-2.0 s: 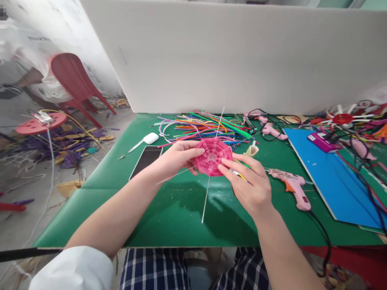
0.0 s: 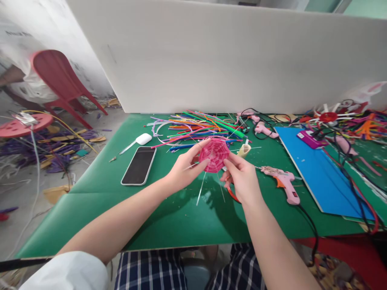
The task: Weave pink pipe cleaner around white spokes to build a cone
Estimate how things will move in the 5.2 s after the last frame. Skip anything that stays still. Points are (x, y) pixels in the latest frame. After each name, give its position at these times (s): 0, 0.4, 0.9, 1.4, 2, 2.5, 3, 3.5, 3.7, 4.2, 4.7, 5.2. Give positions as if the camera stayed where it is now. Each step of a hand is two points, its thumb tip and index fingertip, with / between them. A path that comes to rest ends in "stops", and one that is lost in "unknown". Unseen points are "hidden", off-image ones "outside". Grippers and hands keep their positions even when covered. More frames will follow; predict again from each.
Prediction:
pink woven pipe cleaner cone with white spokes: (213, 155) (208, 159) (215, 180) (217, 190) (215, 193) (213, 194) (215, 192) (214, 196) (214, 197) (209, 205) (208, 205) (206, 205)
left hand: (210, 163)/(211, 140) (205, 155)/(206, 144) (215, 168)/(216, 162) (218, 175)/(222, 171) (219, 176)/(221, 174) (218, 176)/(220, 174) (218, 176)/(221, 173) (219, 180)/(222, 177) (220, 184)/(221, 185) (220, 190)/(220, 195) (218, 190)/(218, 195) (216, 191)/(214, 197)
right hand: (223, 159)/(222, 149) (275, 189)/(258, 178) (260, 156)/(257, 154) (228, 169)/(227, 168) (226, 173)/(225, 174) (224, 173)/(224, 175) (228, 177)/(227, 172) (224, 184)/(226, 179) (222, 180)/(224, 178) (223, 193)/(223, 188) (220, 190)/(222, 187) (221, 200)/(221, 189)

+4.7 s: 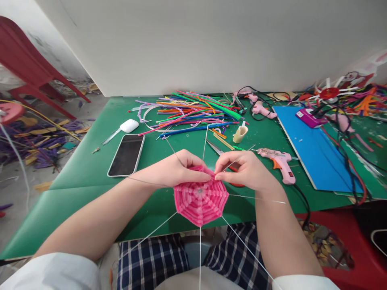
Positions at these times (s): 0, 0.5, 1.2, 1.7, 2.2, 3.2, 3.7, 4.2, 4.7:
pink woven pipe cleaner cone with white spokes: (201, 195) (198, 195) (196, 170) (196, 172) (195, 178) (193, 185) (194, 187) (194, 186) (190, 197)
left hand: (212, 178)/(211, 183) (209, 179)/(207, 185) (203, 157)/(202, 162) (201, 159)/(205, 161) (201, 164)/(204, 168) (200, 171)/(204, 175) (200, 174)/(205, 177) (201, 172)/(207, 176) (200, 182)/(206, 187)
right hand: (214, 179)/(216, 175) (215, 188)/(215, 177) (265, 145)/(263, 144) (211, 159)/(204, 154) (212, 165)/(204, 161) (208, 174)/(204, 170) (208, 168)/(209, 172) (211, 162)/(208, 165) (228, 168)/(224, 169)

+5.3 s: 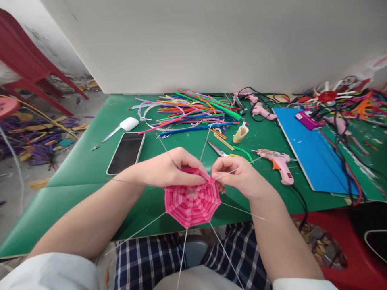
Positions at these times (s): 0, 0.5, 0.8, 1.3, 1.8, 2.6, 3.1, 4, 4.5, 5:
pink woven pipe cleaner cone with white spokes: (193, 197) (194, 187) (195, 186) (194, 192) (194, 189) (191, 193) (193, 194) (205, 172) (212, 158) (209, 166)
left hand: (205, 181)/(208, 187) (205, 173)/(209, 175) (205, 170)/(208, 174) (205, 174)/(208, 179) (202, 175)/(209, 180) (204, 176)/(207, 181) (204, 176)/(208, 182) unknown
right hand: (211, 177)/(213, 178) (215, 172)/(212, 168) (210, 174)/(211, 166) (210, 181)/(212, 173) (209, 173)/(214, 174) (208, 183)/(211, 174) (207, 182)/(211, 177) (245, 171)/(239, 165) (219, 159)/(216, 153) (217, 161)/(211, 157)

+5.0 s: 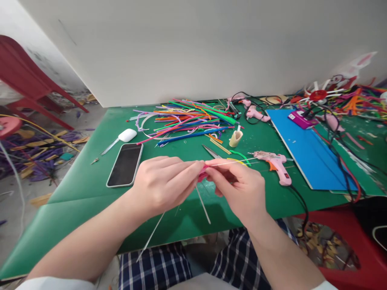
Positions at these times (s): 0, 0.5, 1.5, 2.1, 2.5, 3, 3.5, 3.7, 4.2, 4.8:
left hand: (200, 176)/(206, 168) (197, 172)/(207, 167) (200, 170)/(209, 164) stops

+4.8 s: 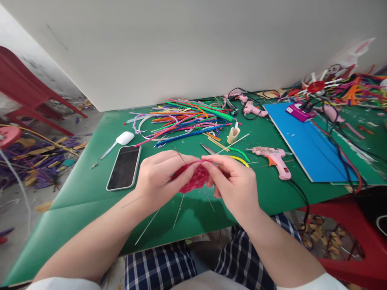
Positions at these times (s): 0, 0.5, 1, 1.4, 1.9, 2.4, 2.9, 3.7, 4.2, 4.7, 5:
pink woven pipe cleaner cone with white spokes: (192, 176) (191, 175) (191, 176) (192, 176) (190, 176) (195, 173) (198, 170) (192, 170) (188, 168) (197, 176) (198, 176)
left hand: (194, 167)/(201, 163) (192, 169)/(202, 165) (193, 169)/(202, 166) (193, 170)/(202, 167) (192, 167)/(201, 165) (195, 175)/(203, 170) (196, 176)/(201, 170) (192, 166)/(198, 162) (188, 148)/(193, 149) (200, 161)/(203, 160) (201, 162)/(204, 166)
right hand: (206, 163)/(200, 159) (207, 165)/(196, 160) (207, 166)/(196, 159) (207, 166)/(197, 164) (204, 165)/(196, 159) (202, 169)/(199, 165) (206, 168)/(202, 168) (211, 166)/(207, 155) (234, 146)/(230, 161) (201, 162)/(212, 173) (203, 159)/(218, 171)

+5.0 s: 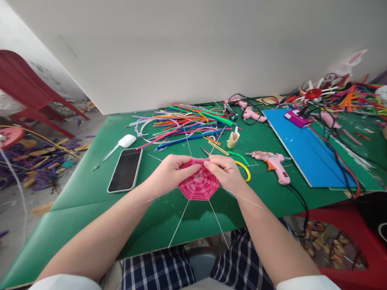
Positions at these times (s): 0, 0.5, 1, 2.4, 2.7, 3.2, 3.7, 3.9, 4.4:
pink woven pipe cleaner cone with white spokes: (199, 179) (195, 169) (197, 172) (198, 171) (178, 160) (186, 176) (183, 176) (180, 180) (180, 181)
left hand: (202, 166)/(204, 170) (196, 158)/(200, 154) (200, 160)/(203, 158) (199, 168)/(203, 165) (169, 167)/(176, 150) (173, 178)/(185, 173) (156, 189)/(158, 177) (173, 201)/(175, 199) (177, 200)/(178, 198)
right hand: (204, 162)/(218, 174) (209, 164)/(212, 161) (207, 159)/(211, 161) (207, 160)/(208, 155) (228, 155)/(227, 147) (205, 179)/(204, 182) (197, 185)/(198, 187) (193, 190)/(195, 192) (192, 193)/(194, 194)

